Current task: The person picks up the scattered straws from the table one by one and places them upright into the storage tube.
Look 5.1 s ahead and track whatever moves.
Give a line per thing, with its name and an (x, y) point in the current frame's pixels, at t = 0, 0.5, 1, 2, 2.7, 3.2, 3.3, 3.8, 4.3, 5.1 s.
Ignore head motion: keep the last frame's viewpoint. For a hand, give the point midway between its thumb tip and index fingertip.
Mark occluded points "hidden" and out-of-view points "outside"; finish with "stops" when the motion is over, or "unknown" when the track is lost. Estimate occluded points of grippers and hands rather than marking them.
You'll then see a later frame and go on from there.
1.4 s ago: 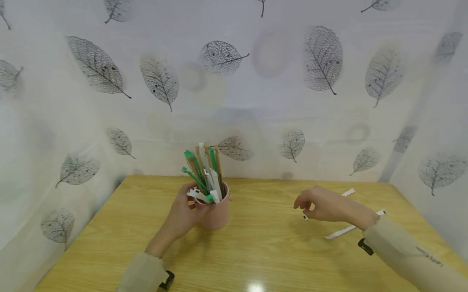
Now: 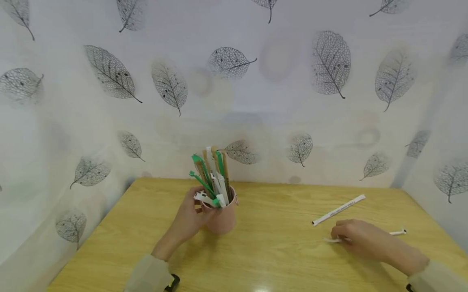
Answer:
white paper-wrapped straw: (366, 237) (346, 224) (322, 209) (281, 183) (249, 161) (239, 169) (237, 172) (232, 183) stops
right hand: (337, 243) (323, 223) (305, 196) (280, 159) (258, 131) (241, 139) (239, 142) (231, 160) (230, 171) (234, 170)

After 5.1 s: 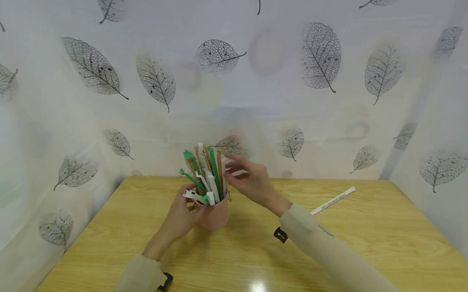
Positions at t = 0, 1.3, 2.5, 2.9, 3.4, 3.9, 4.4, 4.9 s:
white paper-wrapped straw: (331, 202) (330, 203) hidden hidden (262, 171) (242, 155) (228, 156) hidden
right hand: (225, 167) (311, 217) (288, 203) (275, 181) (263, 149) (253, 130) (233, 130) unknown

